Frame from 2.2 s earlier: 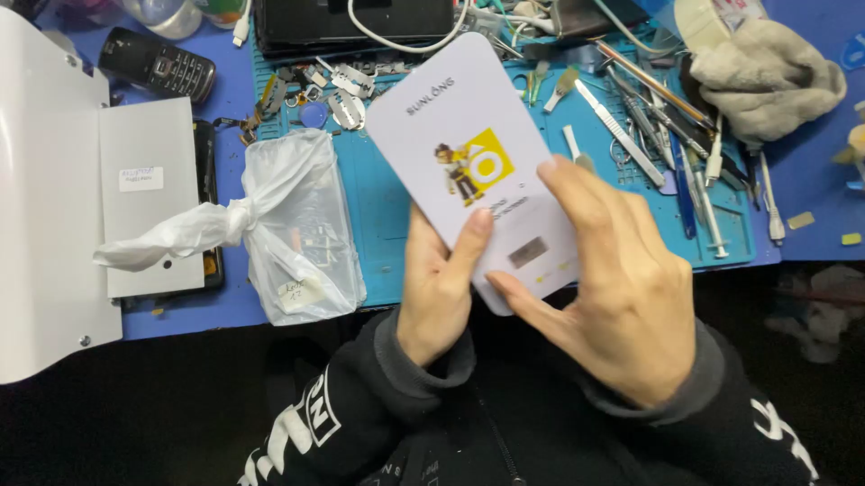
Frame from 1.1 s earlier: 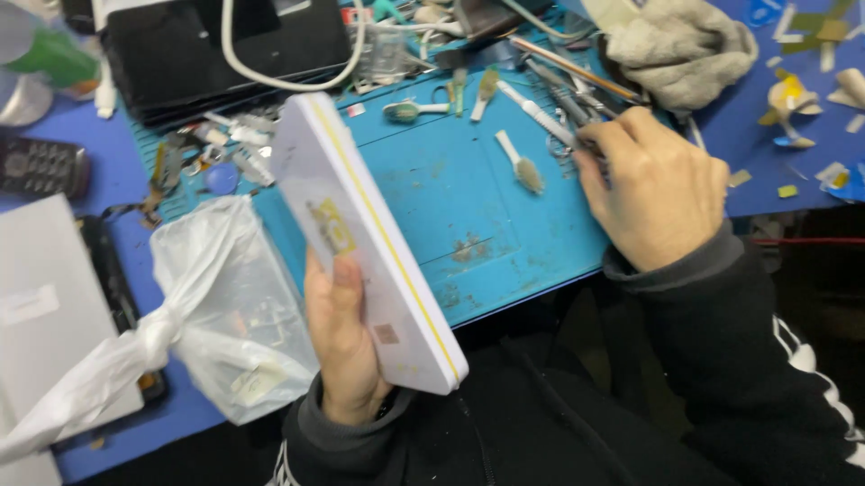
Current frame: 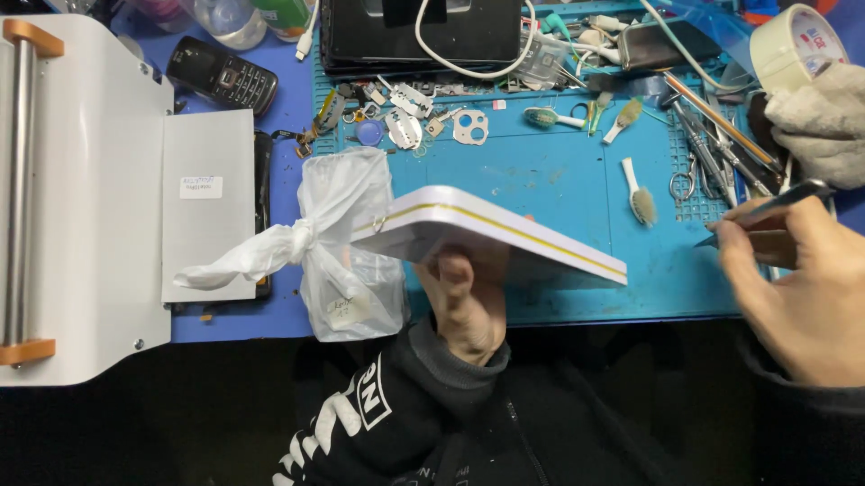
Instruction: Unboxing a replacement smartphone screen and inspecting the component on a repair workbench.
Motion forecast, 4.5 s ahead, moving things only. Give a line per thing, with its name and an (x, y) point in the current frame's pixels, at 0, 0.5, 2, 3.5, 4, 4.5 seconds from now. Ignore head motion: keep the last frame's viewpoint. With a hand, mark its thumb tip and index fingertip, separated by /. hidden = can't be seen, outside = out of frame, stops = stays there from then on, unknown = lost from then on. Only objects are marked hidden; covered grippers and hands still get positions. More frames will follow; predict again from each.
white screen box with yellow stripe: (487, 243) (487, 259) (490, 245) (510, 218) (517, 216) (599, 245)
metal scalpel: (764, 212) (663, 240) (747, 245) (841, 316) (690, 249) (816, 265)
left hand: (450, 266)/(456, 213) (450, 270)/(449, 237) (448, 252)/(430, 205) (407, 210)/(428, 176) (375, 210)/(422, 151) (586, 278)/(560, 206)
right hand: (726, 225)/(741, 216) (625, 190)/(665, 153) (620, 231)/(664, 213) (710, 285)/(743, 276) (633, 282)/(628, 232) (692, 278)/(713, 253)

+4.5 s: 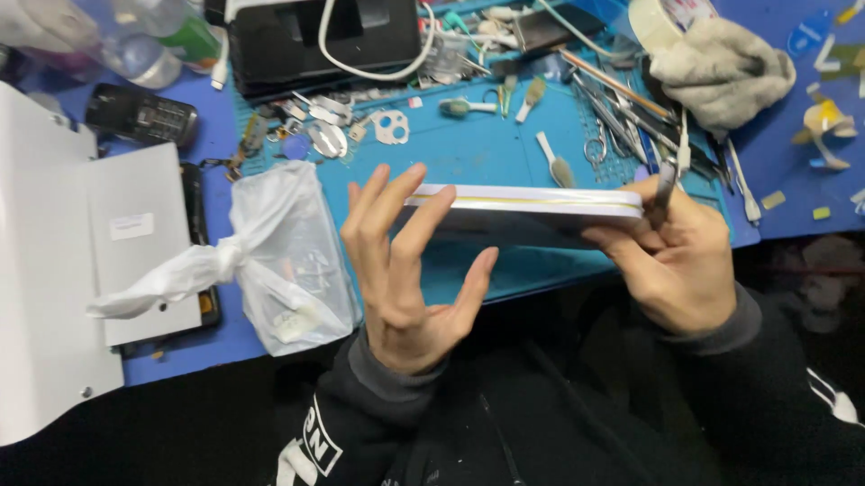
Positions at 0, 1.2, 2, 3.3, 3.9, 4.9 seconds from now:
white screen box with yellow stripe: (511, 219) (415, 214) (423, 216) (439, 215) (444, 227) (471, 200)
metal scalpel: (662, 196) (689, 161) (637, 212) (656, 175) (672, 132) (719, 133)
left hand: (487, 250)/(434, 184) (385, 217)/(370, 175) (411, 226)/(391, 191) (452, 221)/(406, 191) (468, 239)/(411, 205) (526, 205)/(437, 169)
right hand: (598, 233)/(610, 206) (749, 164)/(721, 112) (568, 204)/(614, 181) (600, 169)/(628, 137) (627, 128)/(659, 106) (661, 135)/(706, 110)

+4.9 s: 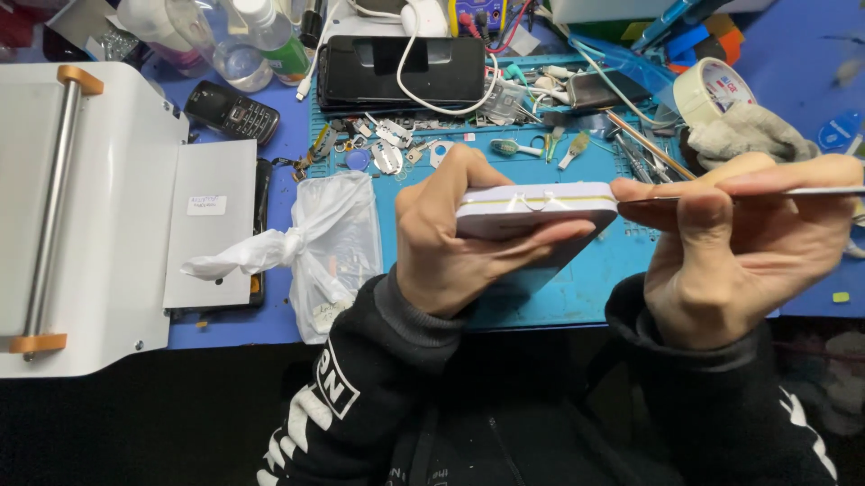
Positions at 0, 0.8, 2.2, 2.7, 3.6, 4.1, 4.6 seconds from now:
white screen box with yellow stripe: (534, 223) (539, 229) (541, 235) (540, 234) (543, 230) stops
metal scalpel: (757, 194) (749, 164) (739, 190) (739, 199) (675, 149) (674, 147) (693, 120)
left hand: (582, 233)/(509, 193) (583, 247)/(513, 208) (584, 261)/(517, 213) (586, 262)/(515, 212) (577, 254)/(515, 209) (582, 256)/(521, 209) (585, 255)/(518, 205)
right hand: (707, 189)/(745, 176) (719, 177)/(758, 142) (684, 193)/(648, 208) (717, 196)/(684, 218) (612, 157)/(619, 145) (592, 171)/(598, 180) (630, 154)/(624, 162)

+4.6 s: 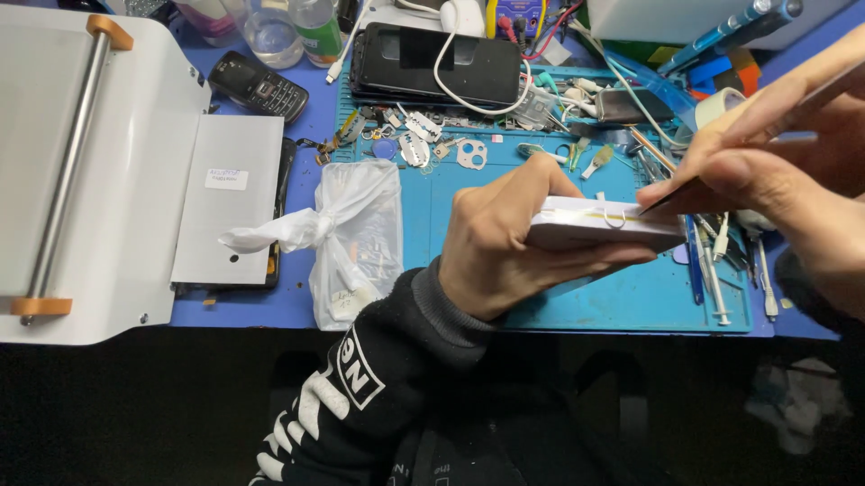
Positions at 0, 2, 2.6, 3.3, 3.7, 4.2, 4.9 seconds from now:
white screen box with yellow stripe: (604, 227) (659, 241) (616, 256) (577, 269) (559, 273) (565, 274) (566, 271)
metal scalpel: (764, 138) (825, 233) (829, 256) (679, 231) (625, 235) (614, 242) (621, 252)
left hand: (640, 261)/(578, 206) (623, 266)/(615, 216) (621, 280)/(598, 250) (567, 286)/(531, 255) (552, 285)/(521, 255) (555, 283)/(518, 257) (548, 281)/(510, 265)
right hand: (694, 167)/(686, 173) (830, 233)/(796, 248) (756, 251)/(781, 245) (610, 246)/(633, 238) (551, 257)/(567, 246) (547, 271)/(548, 251) (574, 274)/(570, 253)

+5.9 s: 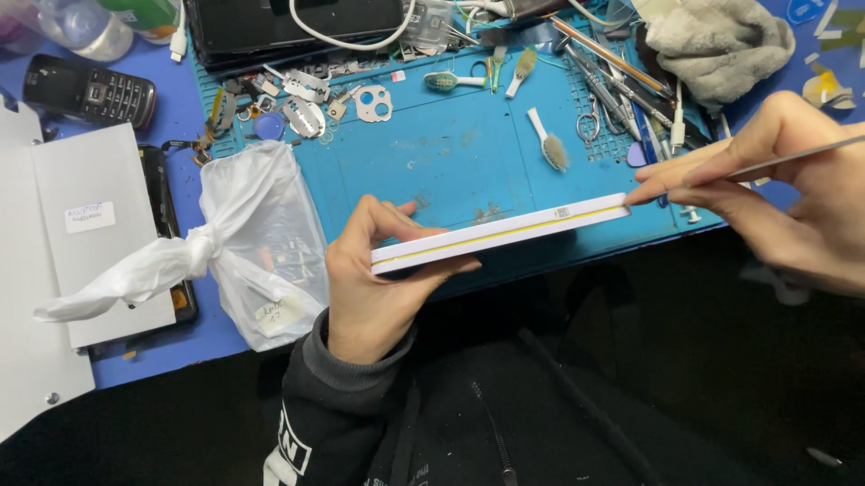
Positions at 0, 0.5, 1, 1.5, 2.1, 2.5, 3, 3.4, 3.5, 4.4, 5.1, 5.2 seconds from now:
white screen box with yellow stripe: (500, 235) (499, 227) (496, 237) (497, 235) (474, 207) (506, 226) (481, 206) (483, 203) (484, 204) (480, 200) stops
metal scalpel: (757, 166) (769, 149) (642, 250) (646, 260) (634, 211) (785, 190) (773, 176) (781, 179) (781, 178) (775, 174) (789, 177) (779, 191)
left hand: (473, 256)/(418, 235) (468, 257)/(414, 237) (336, 368)/(229, 217) (472, 310)/(488, 237) (514, 211)/(538, 146) (531, 248)/(446, 127) (503, 190)/(533, 188) (511, 194)/(540, 184) (510, 193)/(539, 186) (506, 184)/(518, 174) (519, 197)/(493, 179) (523, 197)/(488, 179)
right hand: (689, 181)/(715, 158) (760, 142)/(729, 140) (611, 202)/(587, 170) (607, 212)/(580, 167) (588, 185)/(583, 148) (788, 190)/(697, 143) (704, 165)/(730, 166) (687, 176)/(710, 173) (685, 176)/(711, 170) (672, 170)/(710, 162) (819, 169)/(827, 142) (782, 175)/(794, 157)

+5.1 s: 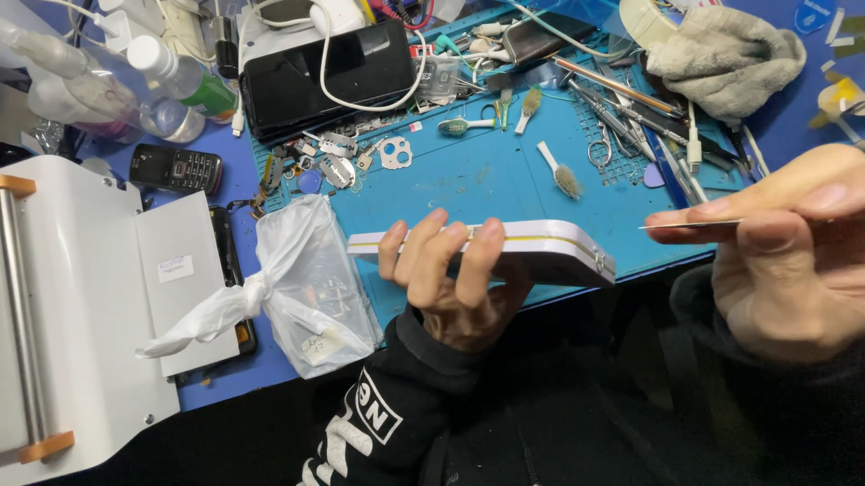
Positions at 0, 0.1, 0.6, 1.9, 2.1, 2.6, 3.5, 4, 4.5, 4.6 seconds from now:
white screen box with yellow stripe: (484, 251) (482, 249) (482, 252) (479, 248) (485, 252) (480, 245) (474, 257) (458, 238) (397, 249) (391, 258)
metal scalpel: (764, 219) (761, 230) (741, 256) (737, 270) (749, 257) (735, 252) (730, 271) (729, 263) (688, 238) (670, 231)
left hand: (525, 241)/(491, 231) (528, 241)/(487, 231) (540, 251)/(483, 234) (539, 241)/(457, 231) (538, 248)/(485, 234) (525, 243)/(420, 226) (516, 237)/(437, 235) (497, 232)/(374, 222) (511, 253)/(264, 226) (511, 256)/(297, 217)
right hand: (790, 210)/(796, 185) (758, 216)/(773, 197) (654, 245)/(638, 250) (681, 265)/(668, 277) (672, 262)/(698, 229) (661, 237)/(707, 214) (677, 253)/(697, 248) (654, 249)/(666, 234) (578, 228)/(598, 228) (550, 238)/(569, 225)

